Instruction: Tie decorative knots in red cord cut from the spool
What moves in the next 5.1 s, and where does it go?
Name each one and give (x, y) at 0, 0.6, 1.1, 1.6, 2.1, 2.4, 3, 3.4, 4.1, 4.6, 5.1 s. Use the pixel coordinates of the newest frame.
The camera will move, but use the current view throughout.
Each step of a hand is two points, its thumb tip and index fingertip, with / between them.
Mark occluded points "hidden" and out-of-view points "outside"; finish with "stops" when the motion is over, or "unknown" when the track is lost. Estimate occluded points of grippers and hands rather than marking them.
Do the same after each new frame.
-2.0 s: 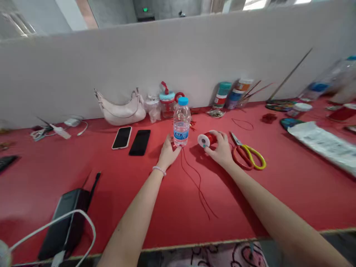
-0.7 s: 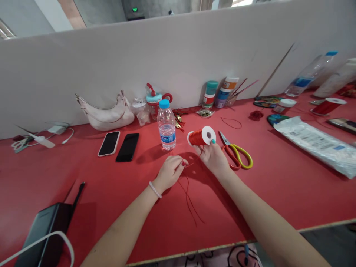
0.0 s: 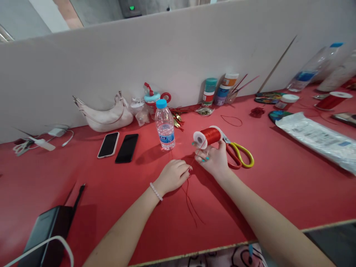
spool of red cord with white ends: (207, 137) (209, 132) (202, 135) (210, 137) (217, 146) (216, 146) (200, 155) (199, 155) (195, 154) (193, 150) (188, 148)
left hand: (190, 170)/(190, 173) (191, 176)/(187, 182) (198, 187)/(192, 189) (192, 176)/(188, 182) (182, 161)/(180, 171) (180, 160)/(179, 170) (178, 159)/(177, 171) (187, 169)/(183, 180) (188, 169)/(187, 177) (185, 166)/(185, 174) (183, 159)/(188, 168)
right hand: (216, 136)/(202, 140) (218, 131)/(206, 137) (212, 133)/(201, 140) (217, 134)/(202, 142) (221, 135)/(211, 140) (222, 135)/(210, 139) (208, 138)/(195, 146) (209, 139)/(198, 148) (192, 150)/(193, 142) (189, 152)/(197, 140) (189, 151)/(197, 141)

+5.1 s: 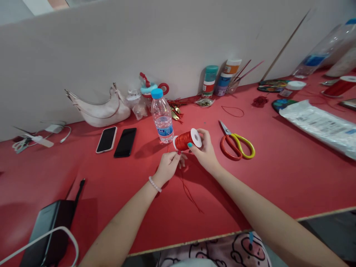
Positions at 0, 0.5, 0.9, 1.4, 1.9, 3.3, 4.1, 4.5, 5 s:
spool of red cord with white ends: (187, 140) (186, 141) (187, 141) (186, 142) (186, 142) (183, 144) (165, 145) (173, 152) (159, 142)
long length of red cord: hidden hidden hidden hidden hidden hidden (195, 156) (202, 156) (206, 151)
left hand: (181, 152)/(187, 161) (182, 151)/(185, 162) (185, 155)/(183, 165) (172, 151)/(181, 164) (175, 151)/(181, 165) (178, 152)/(176, 139) (153, 145)/(161, 143) (161, 146)/(167, 144) (148, 144)/(154, 147)
right hand: (188, 143)/(196, 133) (188, 143)/(194, 134) (189, 141)/(194, 134) (188, 143)/(193, 135) (188, 144)/(192, 135) (191, 148)/(187, 135) (230, 120)/(229, 123) (237, 120)/(240, 118) (258, 123)/(263, 120)

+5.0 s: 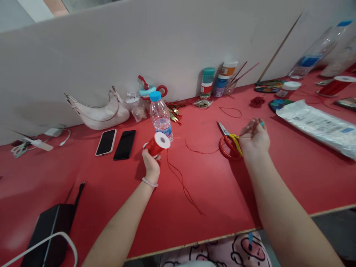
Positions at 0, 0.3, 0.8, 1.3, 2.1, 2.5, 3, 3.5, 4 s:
spool of red cord with white ends: (158, 144) (156, 147) (179, 165) (177, 153) (172, 151) (155, 145) (149, 146) stops
long length of red cord: (205, 152) (200, 147) (200, 142) (195, 141) (203, 144) (204, 147) (205, 146) (195, 142) (197, 137)
left hand: (147, 146)/(153, 148) (146, 146)/(151, 150) (169, 153)/(179, 153) (168, 149)/(173, 148) (164, 149)/(168, 147) (145, 147)/(153, 150) (141, 144)/(152, 150) (143, 144)/(154, 150) (150, 144)/(159, 145)
right hand: (255, 123)/(259, 120) (225, 126)/(232, 115) (180, 159)/(174, 153) (197, 138)/(196, 139) (232, 121)/(234, 121) (250, 120)/(253, 120) (251, 120)/(255, 119) (195, 146)/(195, 145) (192, 148)/(192, 145)

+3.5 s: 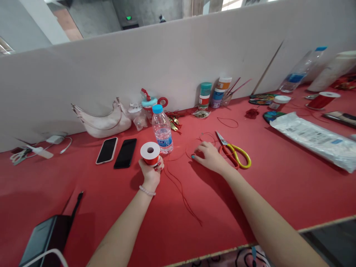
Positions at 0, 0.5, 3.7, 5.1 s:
spool of red cord with white ends: (150, 154) (152, 155) (161, 154) (99, 156)
long length of red cord: (195, 151) (197, 147) (205, 147) (207, 146)
left hand: (144, 153)/(155, 159) (152, 153)/(160, 155) (152, 154)/(158, 155) (92, 163)/(106, 149)
right hand: (195, 155)/(195, 155) (193, 157)/(192, 155) (239, 129)/(242, 130) unknown

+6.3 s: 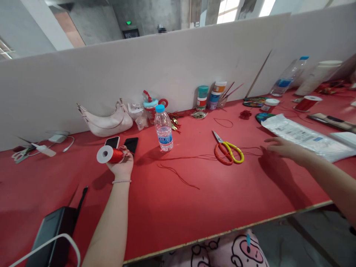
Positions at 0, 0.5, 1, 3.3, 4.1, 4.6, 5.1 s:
spool of red cord with white ends: (111, 155) (143, 160) (160, 171) (179, 180) (182, 181) (180, 179) (185, 185)
scissors with red and yellow handles: (227, 150) (227, 150) (227, 150) hidden hidden (219, 196) (215, 187)
long length of red cord: (203, 156) (210, 155) (209, 156) (224, 168) stops
left hand: (105, 156)/(117, 149) (149, 148)/(152, 152) (162, 152)/(172, 157) (176, 167)/(187, 158) (179, 170)/(189, 158) (177, 168)/(187, 156) (184, 177)/(195, 165)
right hand: (264, 147)/(261, 143) (194, 162)/(188, 149) (183, 175)/(184, 181) unknown

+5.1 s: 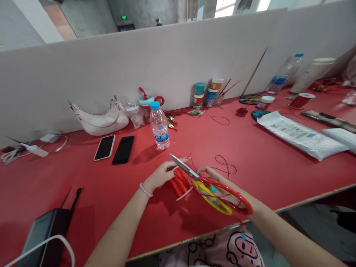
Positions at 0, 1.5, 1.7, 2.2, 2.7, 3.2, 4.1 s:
spool of red cord with white ends: (180, 184) (202, 133) (213, 121) (211, 119) stops
scissors with red and yellow handles: (210, 185) (221, 169) (221, 169) (221, 169) (221, 163) (228, 138) (208, 130)
long length of red cord: (220, 167) (196, 178) (196, 178) (196, 178) (197, 177) (207, 182) (201, 182)
left hand: (180, 176)/(191, 163) (178, 161)/(177, 151) (181, 165)/(180, 155) (180, 167)/(183, 157) (190, 183)/(201, 171) (190, 188)/(201, 192) (191, 179)/(195, 181)
right hand: (212, 192)/(196, 175) (206, 136)/(205, 128) (213, 122)/(216, 111) (221, 161)/(225, 162) (226, 167)/(224, 158) (236, 146)/(231, 136) (202, 157)/(196, 153)

